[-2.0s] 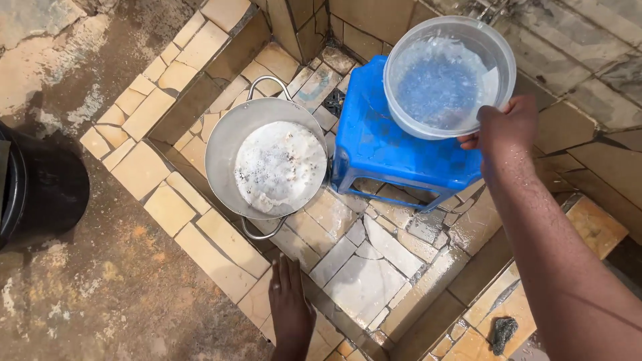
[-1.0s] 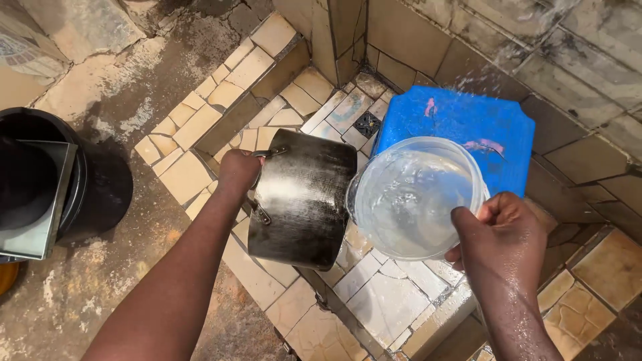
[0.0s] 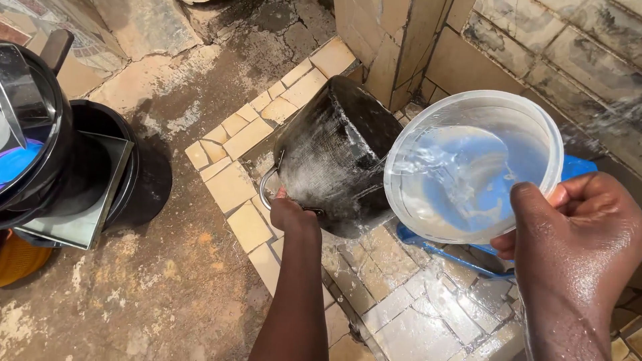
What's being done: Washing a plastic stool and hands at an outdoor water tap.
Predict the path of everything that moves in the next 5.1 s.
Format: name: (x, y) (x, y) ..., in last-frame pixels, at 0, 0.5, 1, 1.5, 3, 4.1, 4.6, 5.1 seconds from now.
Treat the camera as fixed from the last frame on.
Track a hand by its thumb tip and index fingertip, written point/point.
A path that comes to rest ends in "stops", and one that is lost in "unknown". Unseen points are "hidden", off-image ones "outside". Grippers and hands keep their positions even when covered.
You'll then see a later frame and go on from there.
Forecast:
metal cooking pot with two handles: (336, 157) (286, 197) (300, 219) (283, 229) (308, 298) (335, 269) stops
clear plastic bowl: (471, 166) (483, 224) (443, 191) (476, 229) (339, 241) (351, 291) stops
blue plastic stool: (492, 206) (492, 206) (492, 206) (492, 206) (492, 206) (527, 206) (554, 270) (583, 303)
left hand: (283, 190)/(289, 182) (231, 213)/(232, 201) (239, 238)/(240, 217) (267, 246)/(275, 238) (337, 227)/(354, 223) unknown
right hand: (520, 185)/(545, 200) (530, 239)/(550, 252) (491, 204)/(509, 228) (525, 253)/(546, 267) (335, 315)/(342, 315) (559, 213)/(586, 209) (533, 308)/(572, 293) outside

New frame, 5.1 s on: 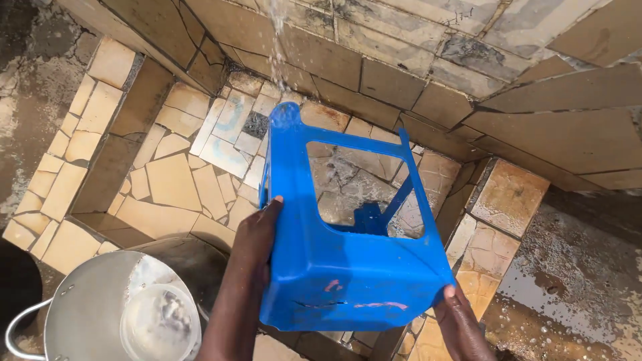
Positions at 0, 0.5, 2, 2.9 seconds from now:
blue plastic stool: (346, 231) (369, 225) (311, 220) (322, 226)
left hand: (283, 205)/(298, 217) (313, 181)/(289, 190) (287, 88)/(286, 84) (282, 94)/(280, 93)
right hand: (437, 289)/(437, 267) (444, 255)/(424, 259) (392, 267)/(380, 263) (405, 259)/(392, 276)

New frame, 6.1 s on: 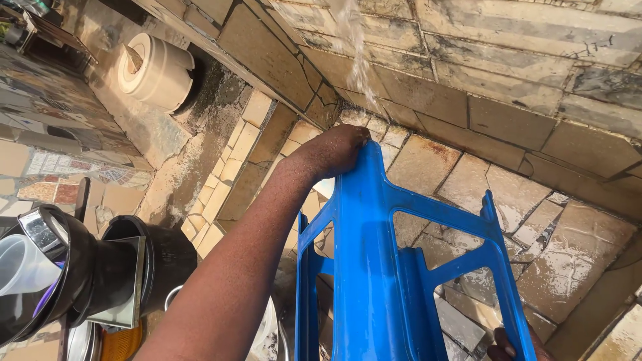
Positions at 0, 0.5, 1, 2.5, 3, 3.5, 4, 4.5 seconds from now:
blue plastic stool: (396, 266) (400, 267) (403, 262) (418, 290) (437, 275) (386, 203) (417, 189) (425, 197)
left hand: (356, 152)/(365, 147) (356, 150)/(366, 144) (346, 150)/(362, 138) (397, 215)/(395, 220) (366, 165)/(363, 158) (324, 58)/(329, 59) (365, 54)/(375, 48) (382, 35)/(395, 38)

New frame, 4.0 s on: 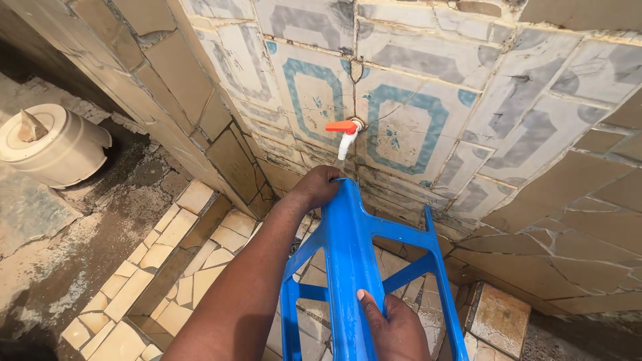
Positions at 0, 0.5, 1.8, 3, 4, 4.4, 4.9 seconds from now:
blue plastic stool: (366, 281) (373, 287) (368, 290) (374, 296) (370, 307) (336, 312) (363, 289)
left hand: (338, 186)/(342, 183) (350, 180)/(356, 182) (338, 195)/(342, 197) (321, 207)/(320, 208) (355, 202)/(356, 196) (350, 231)/(352, 224) (347, 182)/(343, 181)
right hand: (361, 291)/(369, 307) (363, 290)/(371, 309) (361, 304)/(370, 316) (347, 313)/(372, 315) outside (361, 242)/(369, 223) (351, 193)/(362, 203)

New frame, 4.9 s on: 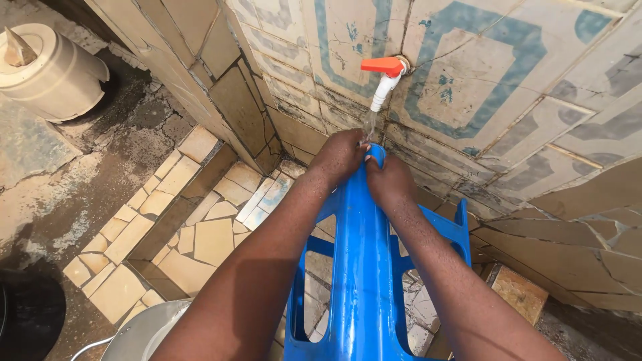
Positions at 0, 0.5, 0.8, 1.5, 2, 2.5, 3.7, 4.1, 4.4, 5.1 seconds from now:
blue plastic stool: (371, 266) (358, 256) (363, 257) (363, 269) (369, 275) (372, 273) (378, 275) (360, 255) (340, 250) (342, 271)
left hand: (368, 144)/(363, 142) (370, 117)/(371, 114) (369, 126)/(368, 126) (362, 152)/(367, 146) (358, 163)/(363, 158) (374, 151)/(376, 143) (354, 164)/(351, 153) (358, 161)/(347, 163) (340, 265)/(333, 273) (348, 275)/(341, 285)
right hand: (370, 157)/(380, 169) (371, 134)/(378, 144) (370, 139)/(382, 148) (367, 160)/(376, 167) (359, 171)/(373, 174) (375, 166)/(389, 170) (368, 174)/(386, 181) (382, 132)/(391, 149) (373, 128)/(380, 147) (353, 184)/(357, 138)

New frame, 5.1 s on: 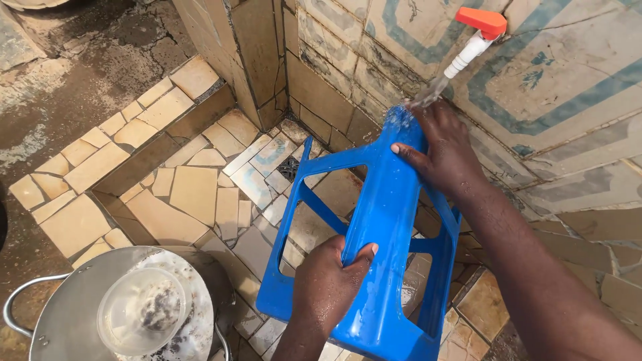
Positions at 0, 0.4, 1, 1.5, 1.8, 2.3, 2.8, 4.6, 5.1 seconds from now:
blue plastic stool: (366, 241) (370, 262) (369, 256) (362, 244) (353, 247) (337, 249) (374, 264) (370, 268) (372, 275)
left hand: (376, 246)/(362, 256) (377, 270)/(367, 278) (362, 273)/(352, 292) (316, 250)/(331, 276) (312, 260)/(331, 280) (295, 290)/(305, 291) unknown
right hand: (395, 150)/(409, 101) (394, 145)/(388, 135) (389, 143)/(384, 130) (447, 75)/(430, 67) (420, 107)/(410, 101) (346, 193)/(359, 167) (437, 142)/(434, 125) (399, 150)/(401, 146) (398, 161)/(408, 162)

